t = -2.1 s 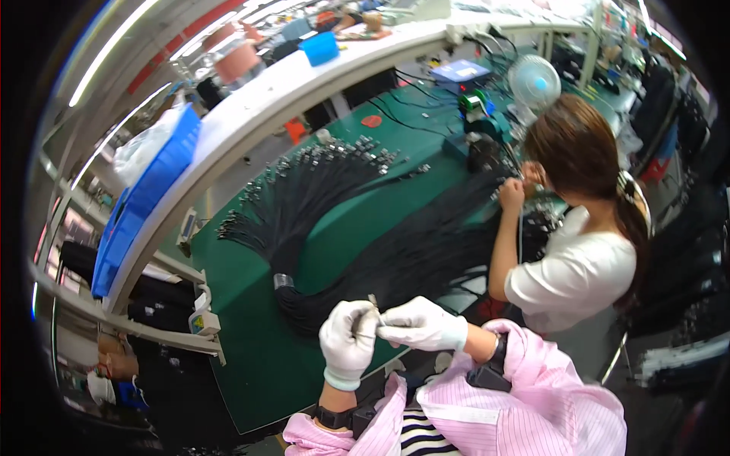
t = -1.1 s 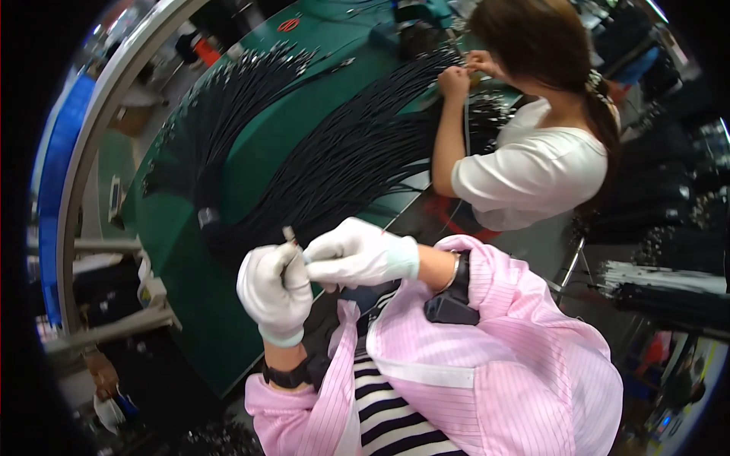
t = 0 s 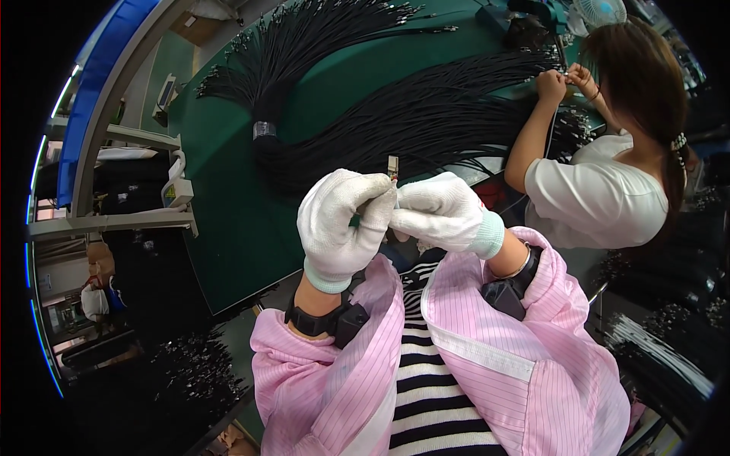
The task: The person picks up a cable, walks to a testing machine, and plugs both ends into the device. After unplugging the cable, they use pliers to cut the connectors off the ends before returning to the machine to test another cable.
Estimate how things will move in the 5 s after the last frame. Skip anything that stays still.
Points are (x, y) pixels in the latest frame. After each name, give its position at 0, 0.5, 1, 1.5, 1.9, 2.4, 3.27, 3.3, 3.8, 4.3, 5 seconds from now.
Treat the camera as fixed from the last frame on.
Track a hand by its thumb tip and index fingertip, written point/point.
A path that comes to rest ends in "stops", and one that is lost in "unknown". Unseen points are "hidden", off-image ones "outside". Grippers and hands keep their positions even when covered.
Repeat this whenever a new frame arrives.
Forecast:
light blue cable with metal connectors: (394, 177) (369, 183) (368, 185) (371, 188) (372, 189) (383, 199) (342, 179) (352, 172) (357, 238) (381, 198) (417, 237)
left hand: (395, 190)/(386, 183) (367, 187)/(354, 180) (368, 192)/(355, 183) (370, 194)/(357, 183) (371, 194)/(360, 184) (364, 186)/(363, 182) (150, 197)/(158, 186) (173, 194)/(182, 183) (305, 188)/(331, 185) (418, 234)/(429, 228) (352, 212)/(355, 210)
right hand: (389, 218)/(389, 225) (392, 196)/(390, 182) (394, 202)/(394, 189) (394, 205)/(403, 199) (394, 207)/(401, 198) (389, 224)/(382, 211) (416, 248)/(417, 249) (414, 243)/(414, 248) (394, 273)/(397, 267) (422, 238)/(422, 246) (454, 252)/(462, 259)

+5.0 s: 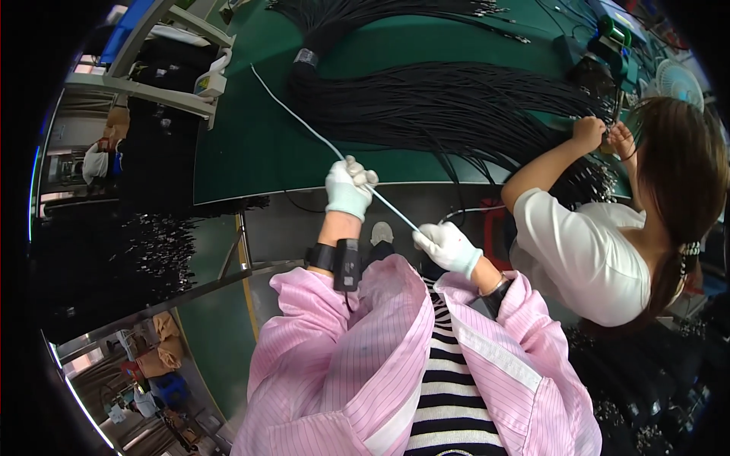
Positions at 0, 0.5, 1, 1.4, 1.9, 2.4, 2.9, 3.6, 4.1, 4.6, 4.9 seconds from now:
light blue cable with metal connectors: (390, 206) (353, 196) (318, 175) (344, 199) (308, 117) (331, 178) (324, 180) (270, 165) (271, 179) (264, 179) (262, 176)
left hand: (345, 160)/(347, 158) (280, 126)/(272, 137) (306, 138)/(302, 140) (283, 127)/(277, 129) (309, 129)/(309, 135) (309, 132)/(309, 137) (280, 126)/(279, 126) (259, 171)/(273, 182) (274, 188)/(262, 188) (261, 183)/(264, 177) (256, 179)/(265, 178)
right hand: (417, 235)/(423, 246) (420, 241)/(426, 217) (325, 185)/(335, 196) (373, 235)/(381, 242) (331, 184)/(343, 183) (336, 190)/(343, 204) (345, 202)/(353, 214) (334, 174)/(332, 171) (272, 179)/(267, 165) (266, 177)/(256, 161) (266, 168)/(257, 155)

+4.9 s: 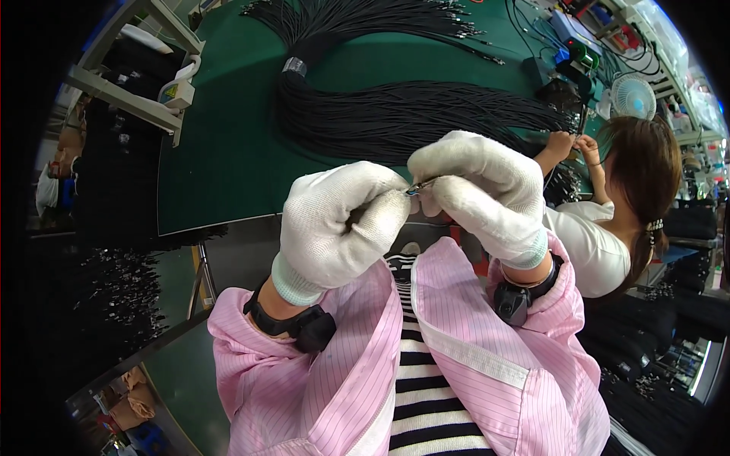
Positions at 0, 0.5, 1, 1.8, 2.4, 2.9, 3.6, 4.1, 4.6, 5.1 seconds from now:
light blue cable with metal connectors: (412, 192) (352, 168) (352, 141) (404, 197) (413, 215) (418, 229) (420, 228) (422, 227) stops
left hand: (387, 195)/(398, 194) (340, 145)/(358, 116) (349, 158)/(375, 140) (395, 170)/(408, 183) (350, 172)/(354, 181) (332, 186)/(335, 194) unknown
right hand: (441, 183)/(417, 167) (369, 190)/(346, 161) (364, 178)/(361, 173) (405, 216)/(409, 211) (449, 254)/(443, 254) (452, 242)/(444, 247) stops

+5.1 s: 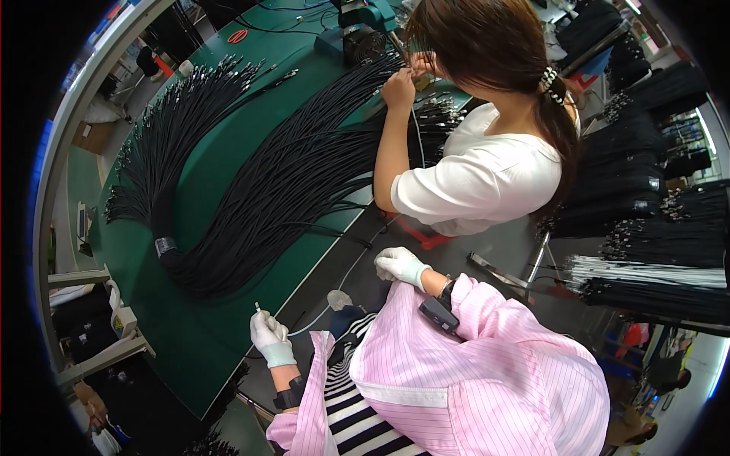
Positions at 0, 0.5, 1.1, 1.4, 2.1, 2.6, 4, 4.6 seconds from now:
light blue cable with metal connectors: (346, 275) (338, 276) (309, 287) (294, 298) (251, 332) (245, 321) (339, 298) (346, 292)
left hand: (258, 311)/(266, 314) (274, 310)/(281, 315) (271, 317)/(279, 316) (268, 314)/(277, 315) (233, 318)/(248, 307) (244, 326)/(252, 320) (249, 333)/(260, 330) (246, 336)/(257, 331)
right hand: (379, 261)/(377, 267) (388, 266)/(387, 269) (400, 286)/(401, 289) (393, 292)/(394, 294) (388, 286)/(388, 289) (386, 280)/(386, 282) (401, 271)/(403, 269) (407, 267)/(408, 268)

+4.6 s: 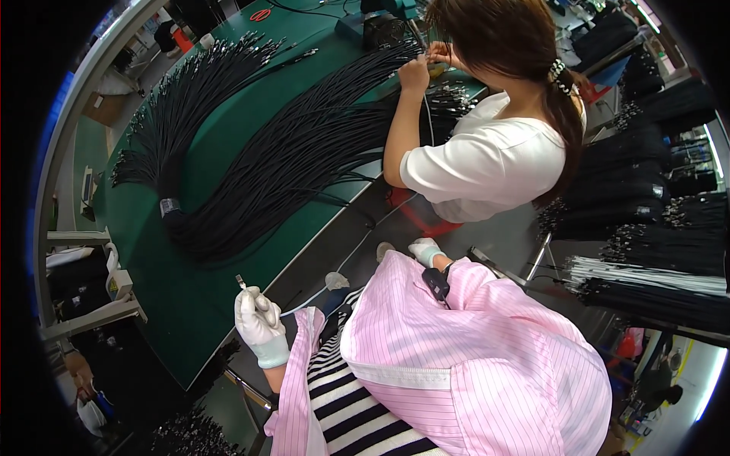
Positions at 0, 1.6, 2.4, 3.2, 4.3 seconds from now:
light blue cable with metal connectors: (348, 258) (354, 253) (315, 283) (333, 287) (364, 241)
left hand: (242, 294)/(254, 290) (241, 287)/(252, 284) (191, 355)/(199, 348) (212, 414)/(218, 407) (233, 340)/(239, 336)
right hand: (408, 248)/(410, 249) (405, 244)/(406, 245) (408, 240)/(409, 240) (404, 202)/(404, 201) (400, 203)/(397, 202)

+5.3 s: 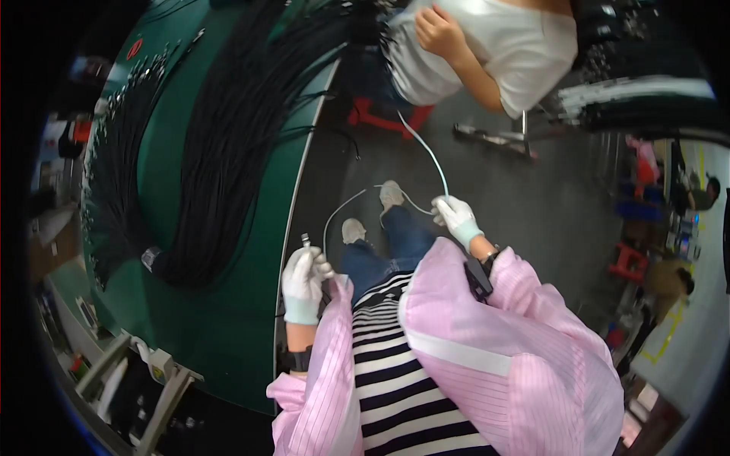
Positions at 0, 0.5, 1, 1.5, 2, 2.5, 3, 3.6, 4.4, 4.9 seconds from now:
light blue cable with metal connectors: (354, 197) (519, 266) (604, 310) (656, 219) (674, 164) (665, 95) (649, 55) (628, 10) outside hidden
left hand: (303, 253)/(312, 253) (522, 294)/(520, 299) (611, 285)/(606, 288) (655, 228)/(651, 230) (670, 168)/(668, 170) (664, 98)/(663, 101) (643, 41)/(641, 40) (621, 1)/(621, 2) outside unknown
right hand: (440, 200)/(436, 204) (490, 319)/(486, 317) (605, 297)/(602, 286) (659, 229)/(655, 227) (677, 168)/(676, 170) (669, 99)/(668, 101) (650, 53)/(648, 52) (635, 16)/(633, 14) unknown

